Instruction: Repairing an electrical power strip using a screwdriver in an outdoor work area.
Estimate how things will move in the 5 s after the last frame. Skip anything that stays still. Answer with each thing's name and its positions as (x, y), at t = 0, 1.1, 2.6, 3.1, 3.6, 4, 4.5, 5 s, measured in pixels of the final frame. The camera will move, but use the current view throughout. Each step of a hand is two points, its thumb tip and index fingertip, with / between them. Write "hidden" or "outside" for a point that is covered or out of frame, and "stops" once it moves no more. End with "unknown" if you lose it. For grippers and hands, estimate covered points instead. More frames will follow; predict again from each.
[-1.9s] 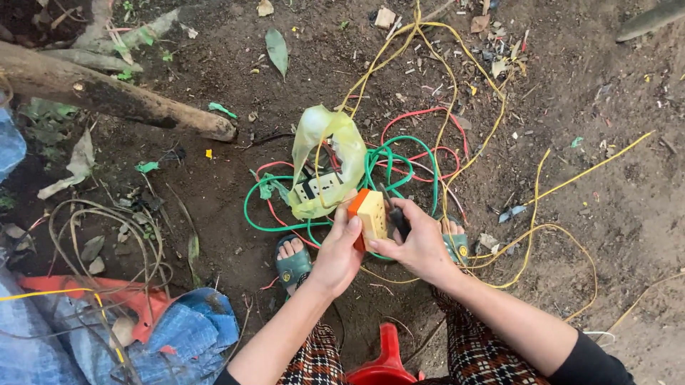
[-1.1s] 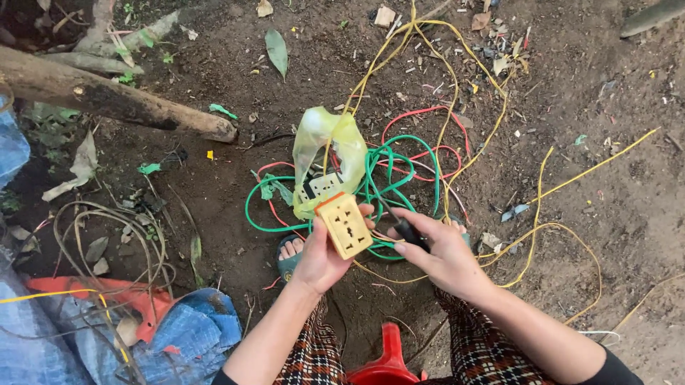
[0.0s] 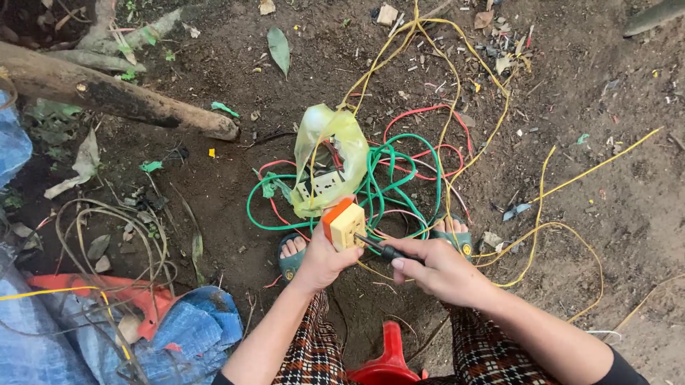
yellow and orange power strip: (345, 226) (351, 239) (353, 228) (346, 226) (350, 238) (350, 229) (370, 222) (379, 226)
black-handled screwdriver: (387, 252) (395, 269) (397, 265) (378, 235) (398, 282) (392, 240) (399, 228) (404, 225)
left hand: (363, 249)/(351, 199) (358, 257)/(359, 215) (352, 250)/(355, 200) (354, 244)/(351, 202) (357, 253)/(358, 210) (357, 247)/(351, 209) (361, 217)/(370, 197) (356, 219)/(381, 206)
right hand: (396, 263)/(375, 243) (390, 270)/(377, 279) (391, 259)/(371, 258) (388, 261)/(381, 234) (388, 281)/(373, 280) (411, 259)/(395, 231) (376, 262)/(391, 197) (377, 252)/(392, 209)

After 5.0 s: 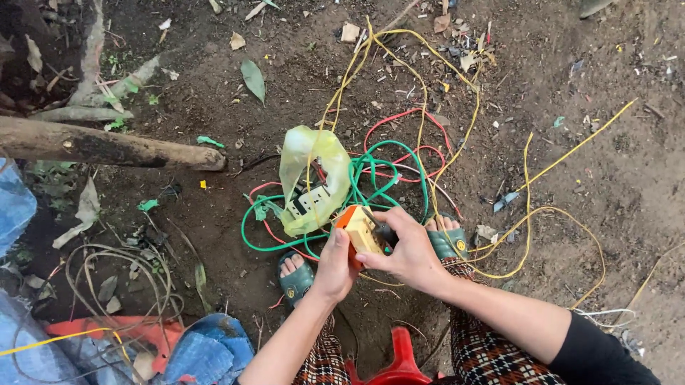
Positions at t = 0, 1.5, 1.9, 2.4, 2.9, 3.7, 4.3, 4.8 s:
yellow and orange power strip: (360, 234) (336, 233) (334, 238) (325, 233) (330, 237) (330, 236) (333, 242) (338, 247)
black-handled screwdriver: (383, 230) (379, 251) (381, 262) (356, 245) (377, 257) (379, 257) (370, 260) (375, 266)
left hand: (337, 230)/(361, 214) (357, 255)/(337, 200) (342, 258)/(339, 207) (337, 254)/(329, 203) (343, 262)/(335, 210) (342, 261)/(335, 206) (343, 267)/(340, 218) (343, 276)/(342, 225)
right hand: (359, 259)/(370, 216) (388, 262)/(374, 242) (381, 263)/(363, 258) (373, 257)/(356, 239) (379, 267)/(370, 264) (383, 261)/(369, 253) (374, 274)/(363, 249) (376, 280)/(363, 263)

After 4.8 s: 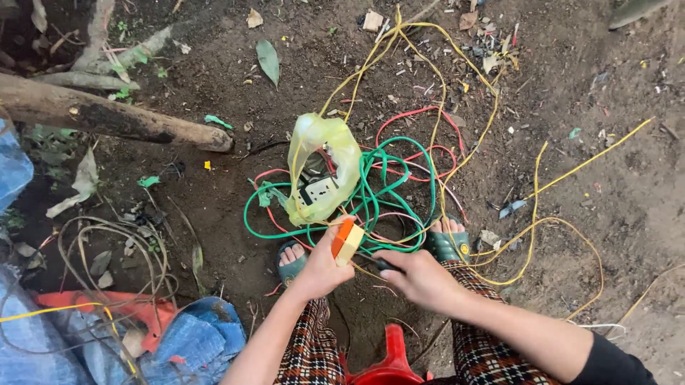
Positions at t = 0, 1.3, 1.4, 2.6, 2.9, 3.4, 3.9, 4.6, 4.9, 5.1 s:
yellow and orange power strip: (347, 242) (331, 242) (334, 244) (353, 234) (364, 250) (379, 243) (367, 255) (346, 244) (341, 239) (343, 238)
black-handled screwdriver: (384, 264) (386, 248) (392, 251) (387, 232) (399, 227) (403, 217) (396, 226) (419, 241) (392, 261) (391, 259)
left hand: (350, 271)/(353, 220) (341, 261)/(344, 213) (329, 253)/(348, 211) (369, 256)/(364, 208) (374, 281)/(359, 209) (292, 333)/(277, 308) (364, 306)/(347, 245) (358, 268)/(346, 231) (355, 259)/(342, 229) (356, 259)/(343, 231)
right hand: (384, 279)/(372, 260) (392, 262)/(380, 229) (390, 264)/(379, 235) (372, 254)/(372, 212) (378, 255)/(376, 220) (385, 232)/(386, 227) (377, 245)/(378, 233) (417, 257)/(402, 223) (398, 277)/(385, 241) (395, 272)/(380, 241)

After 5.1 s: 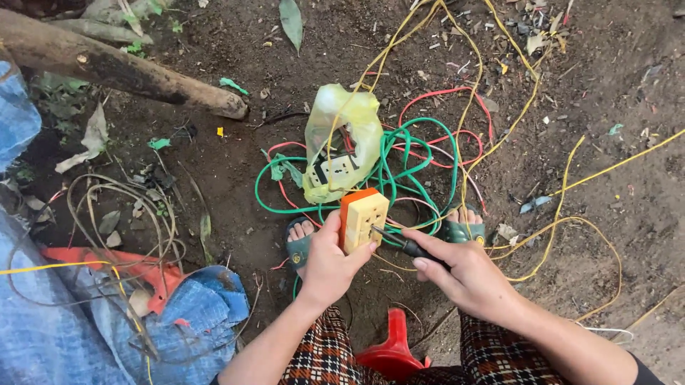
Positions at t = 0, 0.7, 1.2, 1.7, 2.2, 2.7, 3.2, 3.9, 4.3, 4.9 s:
yellow and orange power strip: (364, 221) (368, 220) (352, 221) (364, 223) (355, 222) (355, 221) (359, 218) (350, 222) (364, 221) (355, 220)
black-handled screwdriver: (413, 248) (413, 250) (394, 248) (400, 251) (409, 247) (407, 247) (405, 246) (385, 249) (405, 251) (394, 250)
left hand: (376, 245)/(364, 214) (371, 242)/(353, 211) (356, 239)/(338, 215) (359, 242)/(351, 209) (363, 245)/(350, 212) (367, 247)/(355, 206) (371, 242)/(353, 212) (360, 241)/(339, 227) (367, 242)/(350, 215) (364, 242)/(346, 215)
right hand: (417, 262)/(403, 228) (418, 260)/(397, 238) (417, 262)/(394, 234) (402, 254)/(386, 261) (420, 264)/(400, 228) (420, 254)/(400, 231) (420, 256)/(399, 235) (415, 272)/(388, 235) (403, 255)/(385, 241) (392, 267)/(389, 231)

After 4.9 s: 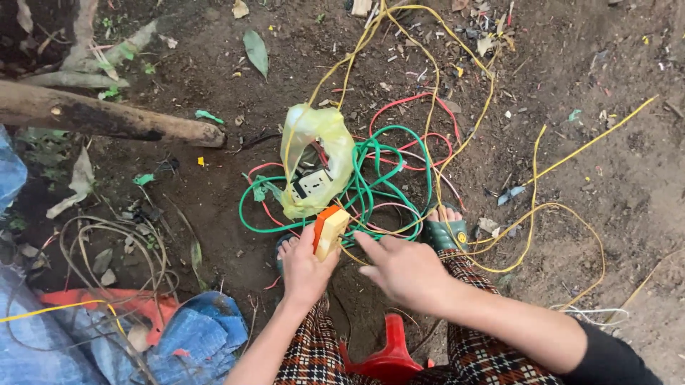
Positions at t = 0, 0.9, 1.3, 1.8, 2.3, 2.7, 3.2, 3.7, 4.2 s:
yellow and orange power strip: (330, 231) (330, 230) (340, 229) (329, 226) (344, 225) (339, 225) (338, 224) (361, 215) (362, 229)
black-handled screwdriver: (365, 255) (363, 251) (387, 266) (368, 241) (380, 250) (379, 244) (400, 233) (384, 217) (387, 222)
left hand: (340, 251)/(321, 227) (338, 250)/(319, 228) (339, 247)/(330, 220) (333, 247)/(318, 220) (343, 243)/(335, 218) (341, 244)/(329, 216) (352, 246)/(341, 209) (342, 230)/(356, 203) (358, 238)/(358, 213)
right hand: (364, 271)/(359, 237) (361, 267)/(358, 237) (374, 252)/(359, 259) (373, 248)/(364, 231) (379, 251)/(372, 262) (378, 260)/(375, 242) (388, 246)/(388, 218) (368, 244)/(376, 195) (371, 247)/(373, 206)

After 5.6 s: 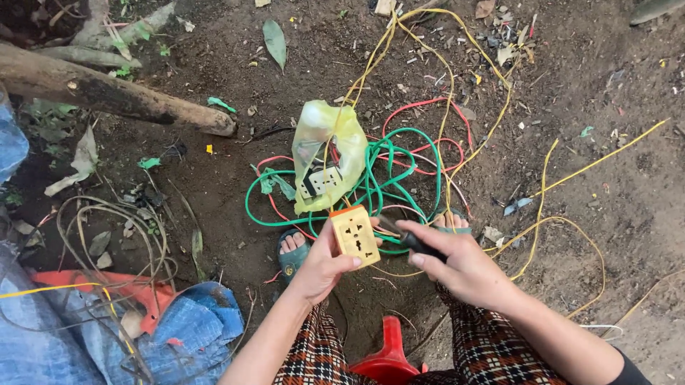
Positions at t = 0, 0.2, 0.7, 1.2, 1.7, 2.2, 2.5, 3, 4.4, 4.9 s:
yellow and orange power strip: (354, 236) (351, 235) (347, 230) (346, 224) (345, 225) (336, 220) (348, 221) (347, 214) (335, 216) (349, 219)
black-handled screwdriver: (414, 243) (399, 253) (394, 255) (389, 253) (383, 255) (372, 245) (394, 266) (383, 242) (367, 236) (388, 269)
left hand: (364, 264)/(358, 210) (360, 252)/(354, 213) (360, 248)/(351, 214) (361, 242)/(349, 215) (351, 238)/(335, 225) (345, 235)/(327, 224) (354, 236)/(341, 223) (352, 226)/(339, 213) (343, 231)/(325, 218) (351, 235)/(341, 218)
right hand: (418, 257)/(403, 223) (403, 270)/(385, 233) (397, 272)/(383, 241) (393, 264)/(375, 243) (387, 264)/(369, 247) (395, 263)/(371, 233) (385, 252)/(369, 260) (382, 249)/(372, 235) (372, 250)/(364, 225) (379, 250)/(358, 264)

